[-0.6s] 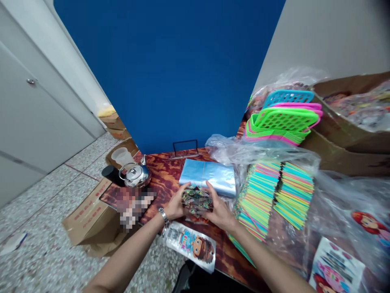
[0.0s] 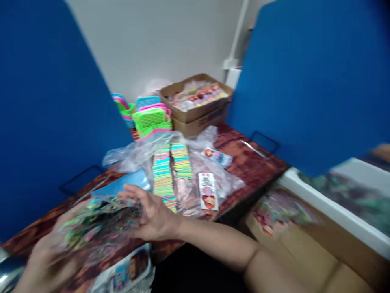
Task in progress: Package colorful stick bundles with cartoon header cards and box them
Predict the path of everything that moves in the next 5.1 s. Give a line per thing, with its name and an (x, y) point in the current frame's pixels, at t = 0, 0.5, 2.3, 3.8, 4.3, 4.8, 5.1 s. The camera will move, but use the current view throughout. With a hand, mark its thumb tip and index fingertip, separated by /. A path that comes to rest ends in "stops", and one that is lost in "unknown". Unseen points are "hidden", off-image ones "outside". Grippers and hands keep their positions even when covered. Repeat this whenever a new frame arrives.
stack of filled cartoon packets: (101, 225) (303, 218) (284, 208) (277, 211) (275, 210) (256, 226) (256, 226)
right hand: (125, 242)/(130, 185) (320, 242)/(337, 214) (272, 218)/(282, 212) (277, 203)/(283, 193) (278, 206)/(278, 197) (218, 187)/(211, 182) (207, 175)/(206, 173)

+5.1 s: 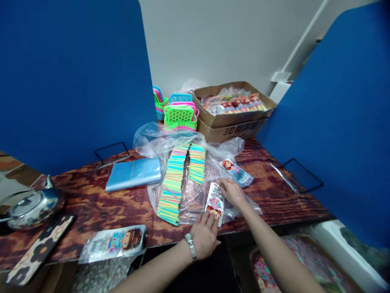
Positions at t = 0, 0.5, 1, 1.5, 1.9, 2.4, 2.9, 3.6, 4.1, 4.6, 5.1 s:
clear cartoon-printed bag: (214, 202) (210, 211) (195, 221) (165, 244) (165, 244) (170, 253) (168, 248) (168, 239) (166, 228) (167, 216) (157, 211)
small bundle of colorful sticks: hidden hidden hidden hidden hidden hidden hidden (170, 193) (171, 176) (163, 185) (159, 195)
left hand: (221, 243)/(218, 218) (192, 261)/(195, 233) (188, 218)/(192, 221) (167, 229)/(169, 229) (170, 230)/(164, 234) (173, 235)/(166, 238) (168, 229)/(163, 233) (167, 222)/(162, 227) (165, 214)/(162, 219) (166, 206)/(164, 209) (157, 203)/(160, 200)
right hand: (218, 185)/(218, 183) (217, 185)/(217, 183) (198, 208)/(200, 209) (170, 216)/(171, 217) (171, 215)/(166, 214) (173, 191)/(172, 190) (173, 186)/(172, 188) (174, 190)/(171, 192) (173, 175)/(170, 178) (166, 184)/(160, 183) (167, 195)/(160, 185)

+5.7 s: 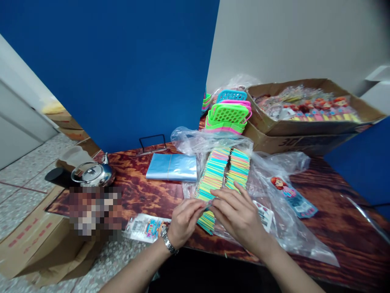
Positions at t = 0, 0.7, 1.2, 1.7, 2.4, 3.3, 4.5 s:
clear cartoon-printed bag: (206, 208) (163, 181) (162, 180) (160, 191) stops
clear cartoon-printed bag: hidden (256, 230) (257, 229) (238, 231) (202, 266) (204, 257) (206, 265)
small bundle of colorful sticks: (207, 204) (164, 173) (163, 173) (161, 185) stops
small bundle of colorful sticks: hidden hidden hidden hidden hidden (210, 198) (210, 210)
left hand: (201, 209)/(207, 203) (163, 174)/(163, 173) (161, 172)/(155, 164) (237, 224)/(241, 227) (211, 242)/(202, 244) (209, 234)/(203, 237) (213, 246)/(208, 249)
right hand: (215, 207)/(213, 205) (263, 204)/(261, 195) (267, 205)/(263, 203) (255, 215)/(252, 213) (209, 203)/(208, 201) (213, 200)/(209, 200) (204, 216)/(209, 218)

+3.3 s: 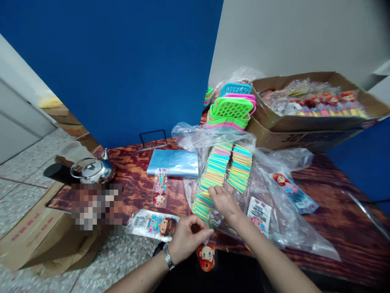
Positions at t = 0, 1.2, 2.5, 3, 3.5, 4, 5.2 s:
clear cartoon-printed bag: (207, 252) (209, 260) (210, 268) (203, 260) (207, 252) (214, 242) (213, 221)
small bundle of colorful sticks: (211, 195) (212, 206) (223, 222) (230, 221) (236, 222) (246, 206) (216, 213)
left hand: (211, 230)/(205, 233) (216, 242)/(210, 245) (213, 250)/(206, 249) (203, 243)/(199, 242) (210, 237)/(202, 238) (218, 228)/(214, 229) (211, 221)/(213, 215)
right hand: (215, 196)/(210, 196) (207, 212)/(211, 214) (217, 225)/(210, 223) (224, 222)/(218, 220) (230, 222)/(225, 220) (244, 203)/(228, 201) (222, 216)/(224, 214)

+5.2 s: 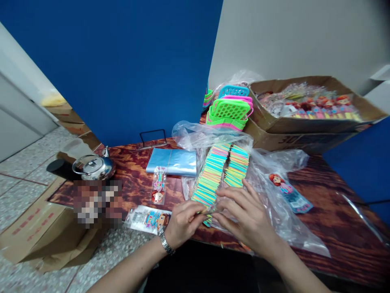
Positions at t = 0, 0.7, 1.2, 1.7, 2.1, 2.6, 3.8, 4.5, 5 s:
clear cartoon-printed bag: (208, 216) (160, 189) (163, 184) stops
clear cartoon-printed bag: hidden hidden (251, 223) (248, 224) (246, 224) (239, 236) (203, 249) (201, 231) (208, 225)
small bundle of colorful sticks: (211, 208) (162, 178) stops
small bundle of colorful sticks: hidden hidden hidden hidden hidden hidden (205, 196) (217, 186) (224, 184)
left hand: (206, 215)/(209, 210) (166, 180)/(162, 179) (165, 174)/(158, 171) (173, 174)/(168, 165) (217, 206)/(219, 195) (237, 226)/(239, 230) (204, 232)/(198, 234) (200, 217)/(194, 220) (207, 211)/(201, 214)
right hand: (216, 210)/(218, 208) (239, 201)/(234, 192) (258, 207)/(260, 200) unknown

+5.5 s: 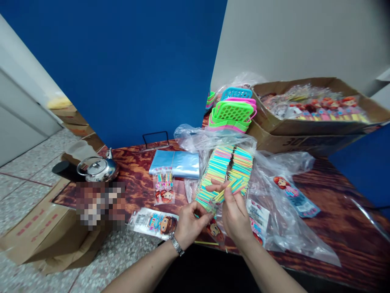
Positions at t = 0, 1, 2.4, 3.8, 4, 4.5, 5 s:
clear cartoon-printed bag: (214, 228) (209, 207) (164, 186) stops
clear cartoon-printed bag: hidden hidden (249, 214) (190, 219) (191, 218) (191, 223) (191, 222)
small bundle of colorful sticks: (227, 190) (211, 203) (164, 180) stops
left hand: (211, 213)/(205, 217) (206, 210)/(209, 205) (205, 196)/(203, 181) (186, 204)/(182, 210) stops
right hand: (227, 191)/(213, 184) (216, 209)/(210, 201) (266, 198)/(262, 197) (204, 196)/(207, 197) (210, 192)/(210, 194) (208, 193)/(205, 194) (230, 215)/(231, 222)

